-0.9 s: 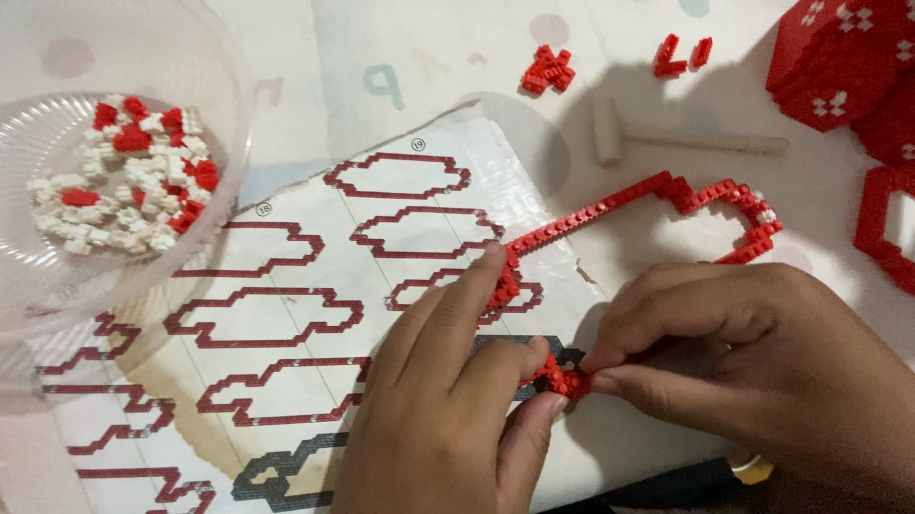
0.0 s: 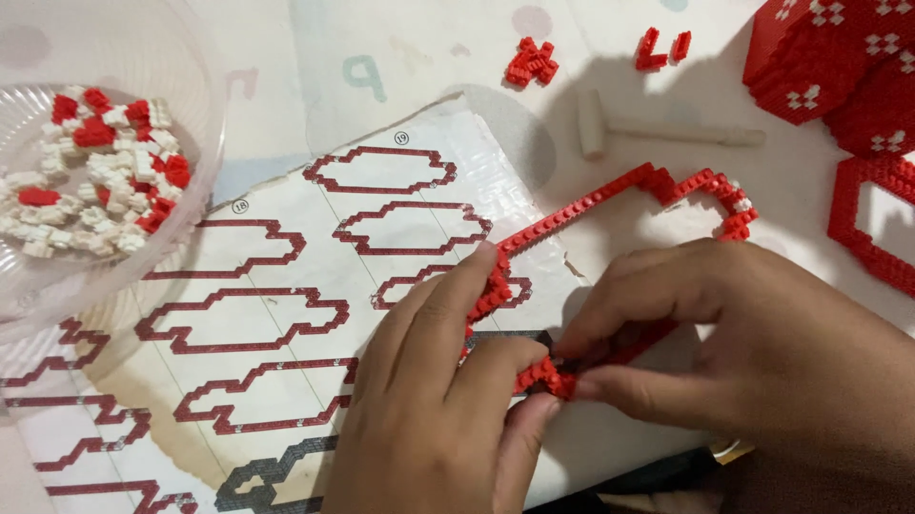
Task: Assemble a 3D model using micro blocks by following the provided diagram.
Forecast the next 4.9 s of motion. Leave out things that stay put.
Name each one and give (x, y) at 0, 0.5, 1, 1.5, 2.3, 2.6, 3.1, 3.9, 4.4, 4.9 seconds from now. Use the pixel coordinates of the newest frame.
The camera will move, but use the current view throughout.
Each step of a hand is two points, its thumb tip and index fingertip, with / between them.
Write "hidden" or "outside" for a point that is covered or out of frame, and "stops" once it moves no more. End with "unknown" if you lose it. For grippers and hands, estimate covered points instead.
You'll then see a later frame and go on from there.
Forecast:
red and white stepped block ring: (608, 271) (595, 285) (623, 267) (646, 273) (655, 285) (647, 285) (611, 283) (646, 289) (640, 298) (628, 309)
small white plastic mallet: (655, 131) (655, 131) (655, 131) (655, 131) (655, 131) (655, 131) (655, 131) (666, 123) (637, 340) (631, 355)
left hand: (552, 392)/(528, 356) (554, 404)/(380, 253) (535, 386)/(398, 241) (549, 410)/(424, 259) (548, 406)/(436, 271) (543, 411)/(424, 269) (526, 375)/(371, 254) (577, 386)/(544, 345) (534, 380)/(550, 347) (532, 372)/(546, 351)
right hand: (587, 394)/(562, 374) (576, 421)/(586, 398) (543, 397)/(528, 350) (575, 391)/(557, 367) (567, 390)/(551, 374) (564, 390)/(546, 374) (584, 407)/(569, 376) (764, 139)/(750, 133) (739, 439)/(720, 415) (779, 477)/(775, 466)

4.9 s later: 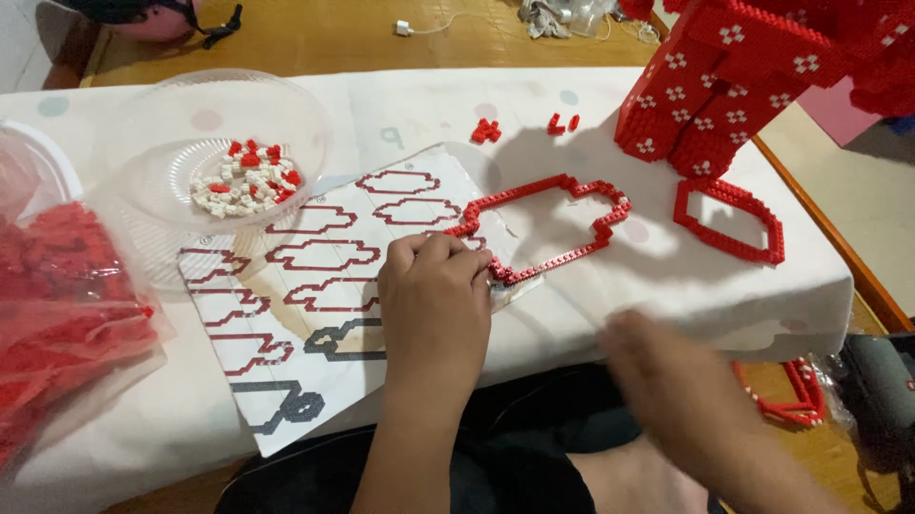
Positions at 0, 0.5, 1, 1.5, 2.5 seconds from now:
red and white stepped block ring: (529, 231) (529, 228) (530, 225) (537, 219) (576, 218)
small white plastic mallet: (554, 291) (553, 302) (561, 112) (541, 140) (541, 140)
left hand: (483, 272)/(491, 262) (485, 271)/(492, 259) (478, 269)/(486, 258) (485, 274)/(498, 247) (542, 257)/(542, 236)
right hand: (639, 345)/(644, 348) (709, 335)/(699, 303) (607, 139)/(599, 157) (533, 272)/(526, 259) (551, 249)/(553, 250)

